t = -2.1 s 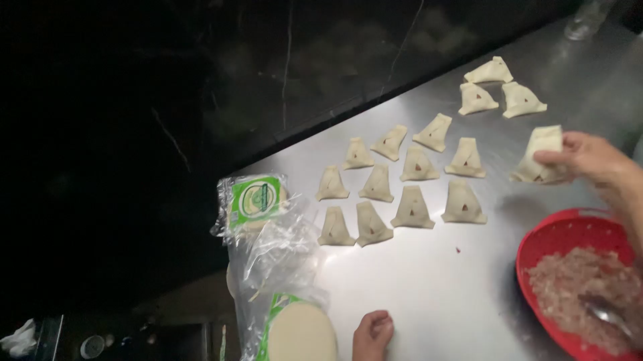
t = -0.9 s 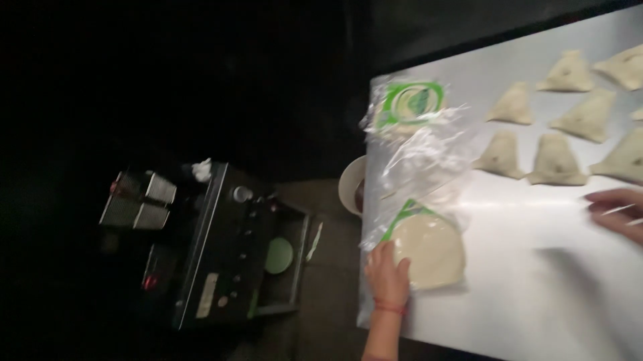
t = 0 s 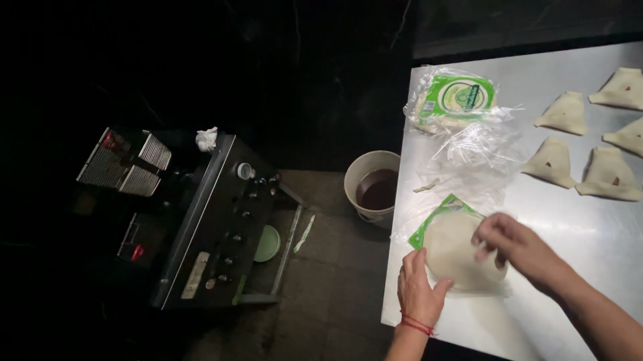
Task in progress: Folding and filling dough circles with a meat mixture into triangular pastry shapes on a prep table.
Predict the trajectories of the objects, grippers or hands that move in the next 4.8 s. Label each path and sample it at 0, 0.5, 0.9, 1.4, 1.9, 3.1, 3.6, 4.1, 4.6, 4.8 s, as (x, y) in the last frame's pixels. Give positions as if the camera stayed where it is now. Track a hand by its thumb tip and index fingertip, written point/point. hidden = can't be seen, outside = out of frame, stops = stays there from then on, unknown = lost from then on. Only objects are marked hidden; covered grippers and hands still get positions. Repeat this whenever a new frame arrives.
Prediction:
round dough circle: (462, 251) (462, 251) (462, 251) (466, 250) (463, 250) (467, 250) (454, 252) (422, 269) (417, 320) (472, 290)
clear plastic separator sheet: (464, 246) (481, 154) stops
left hand: (451, 282)/(423, 249) (443, 280)/(421, 257) (442, 279)/(438, 279) (441, 278)/(443, 276) (434, 279)/(426, 265) (461, 251)/(454, 246) (443, 262)/(441, 254) (408, 267)/(415, 262) (368, 314)/(395, 304) (395, 294)/(439, 277)
right hand: (484, 226)/(481, 230) (500, 146)/(511, 133) (465, 258)/(461, 248) (456, 274)/(454, 263) (455, 265)/(453, 259) (488, 260)/(485, 255) (461, 250)/(464, 235) (443, 307)/(422, 288) (438, 322)/(430, 312) (493, 279)/(481, 272)

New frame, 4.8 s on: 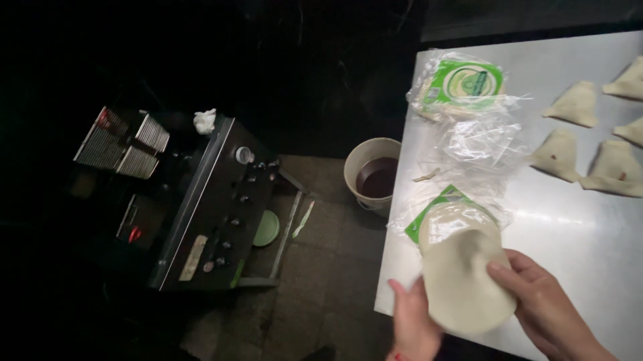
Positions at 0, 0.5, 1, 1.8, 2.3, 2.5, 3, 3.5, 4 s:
round dough circle: (466, 281) (596, 327) outside outside (593, 294) stops
left hand: (389, 282)/(434, 267) (553, 322)/(557, 299) outside/(625, 356) (526, 294)/(524, 272) (425, 241)/(419, 234) (431, 247)/(421, 232) (426, 231)/(424, 229) (430, 234)/(423, 211) (433, 258)/(416, 231)
right hand: (489, 271)/(477, 263) (607, 332)/(622, 318) outside (626, 318)/(627, 295) (461, 260)/(459, 252) (452, 257)/(451, 249) (451, 257)/(451, 249) (451, 248)/(450, 231) (433, 233)/(434, 219)

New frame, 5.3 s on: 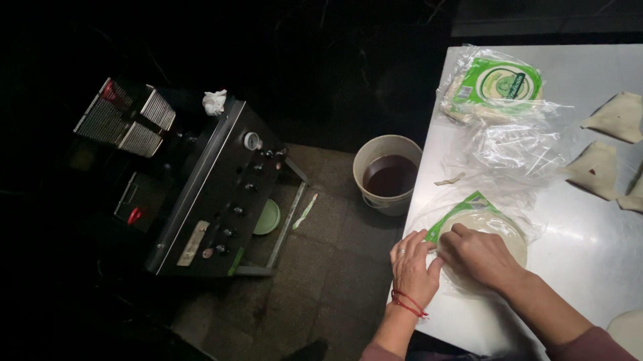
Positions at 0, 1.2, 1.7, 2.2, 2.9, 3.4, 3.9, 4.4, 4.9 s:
clear plastic separator sheet: (482, 252) (482, 252) (482, 252) (482, 252) (479, 247) (497, 241) (502, 171) (508, 160) (508, 160)
left hand: (440, 260)/(433, 248) (440, 260)/(433, 248) (440, 259)/(433, 248) (439, 258)/(433, 248) (436, 252)/(435, 249) (476, 204)/(477, 200) (514, 172)/(510, 169) outside outside
right hand: (445, 252)/(449, 243) (450, 239)/(447, 229) (450, 226)/(452, 218) (449, 220)/(454, 215) (457, 214)/(458, 208) (594, 172)/(586, 158) outside outside outside

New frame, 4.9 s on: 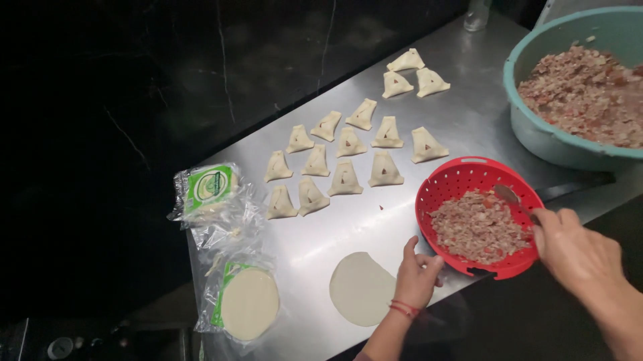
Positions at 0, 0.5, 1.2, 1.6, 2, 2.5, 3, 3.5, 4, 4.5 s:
metal spoon with brown handle: (522, 207) (499, 210) (479, 256) (474, 264) (493, 242) (438, 274) (377, 298) (383, 313) (405, 277) (497, 257)
left hand: (440, 262)/(417, 239) (455, 264)/(430, 237) (444, 254)/(430, 240) (444, 253)/(431, 243) (438, 261)/(426, 239) (352, 280)/(345, 268) (350, 294)/(347, 277) (348, 288)/(351, 282) (362, 308)/(346, 284) (443, 268)/(418, 239)
right hand: (534, 237)/(535, 216) (508, 234)/(505, 215) (487, 273)/(481, 252) (489, 277)/(485, 263) (512, 258)/(505, 247) (465, 289)/(456, 275) (395, 325)/(389, 305) (402, 338)/(396, 318) (439, 315)/(433, 294) (522, 271)/(524, 256)

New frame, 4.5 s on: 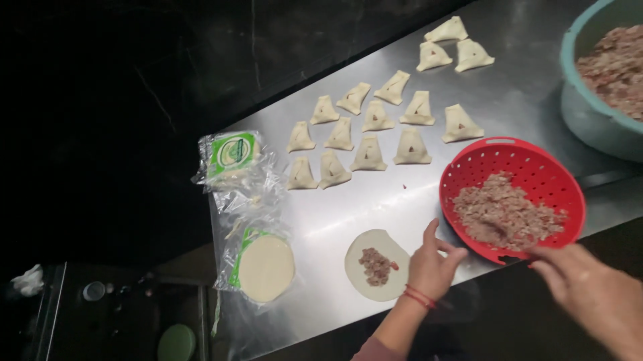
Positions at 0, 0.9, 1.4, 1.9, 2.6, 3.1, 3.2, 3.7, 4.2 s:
metal spoon with brown handle: (516, 246) (518, 221) (497, 248) (492, 246) (472, 252) (392, 282) (394, 281) (402, 285) (515, 207)
left hand: (457, 251)/(435, 221) (468, 247)/(444, 215) (466, 243)/(446, 216) (452, 228)/(444, 225) (348, 249)/(344, 246) (366, 262)/(364, 253) (366, 261)/(364, 253) (368, 262)/(359, 251) (360, 268)/(349, 255)
right hand: (542, 262)/(546, 247) (532, 240)/(532, 232) (517, 264)/(519, 252) (503, 261)/(507, 250) (506, 274)/(500, 263) (409, 306)/(406, 288) (410, 306)/(407, 288) (428, 311)/(426, 296) (506, 274)/(511, 268)

